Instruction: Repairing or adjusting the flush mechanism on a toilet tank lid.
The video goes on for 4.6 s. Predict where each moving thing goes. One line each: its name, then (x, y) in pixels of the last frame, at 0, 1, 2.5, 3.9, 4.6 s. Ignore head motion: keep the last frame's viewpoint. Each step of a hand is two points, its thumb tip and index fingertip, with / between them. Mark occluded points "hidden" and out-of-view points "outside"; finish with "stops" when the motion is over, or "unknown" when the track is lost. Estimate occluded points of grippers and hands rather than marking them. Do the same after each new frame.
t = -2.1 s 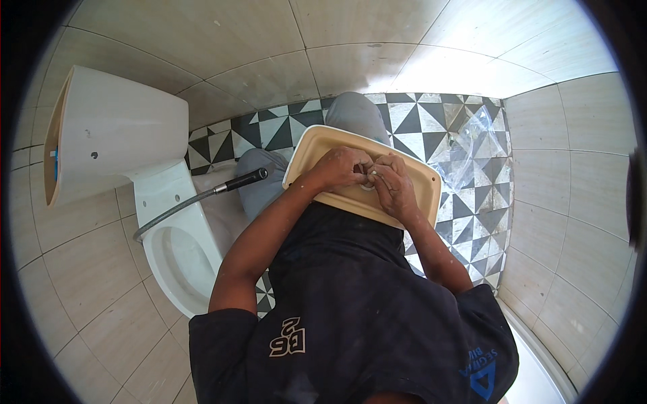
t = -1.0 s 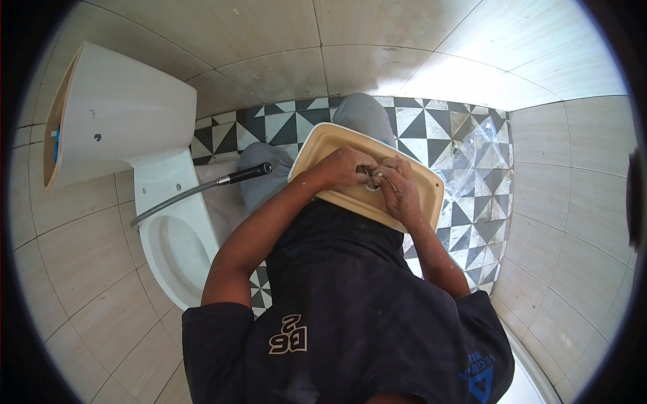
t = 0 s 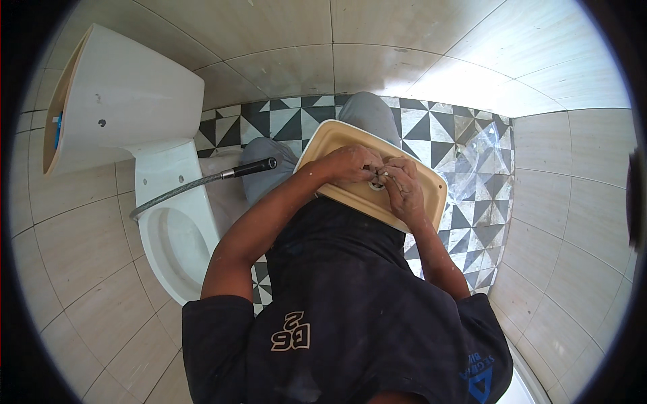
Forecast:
right hand: (385, 177)/(384, 172) (384, 180)/(382, 172) (385, 177)/(382, 171) (376, 183)/(380, 171) (372, 181)/(380, 172)

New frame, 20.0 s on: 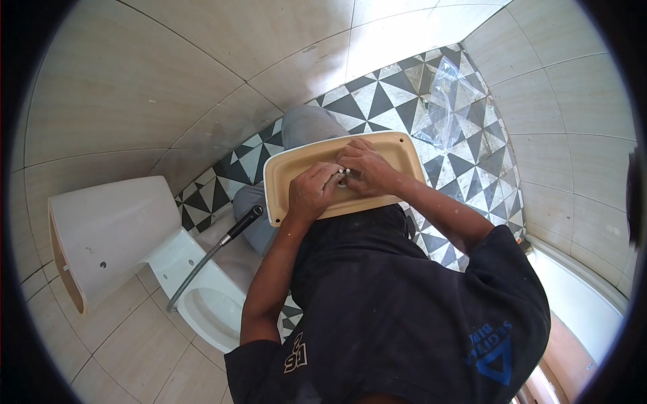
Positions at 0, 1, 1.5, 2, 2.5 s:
left hand: (338, 175)/(338, 168) (338, 174)/(338, 168) (336, 176)/(336, 168) (351, 178)/(346, 165) (348, 174)/(344, 168)

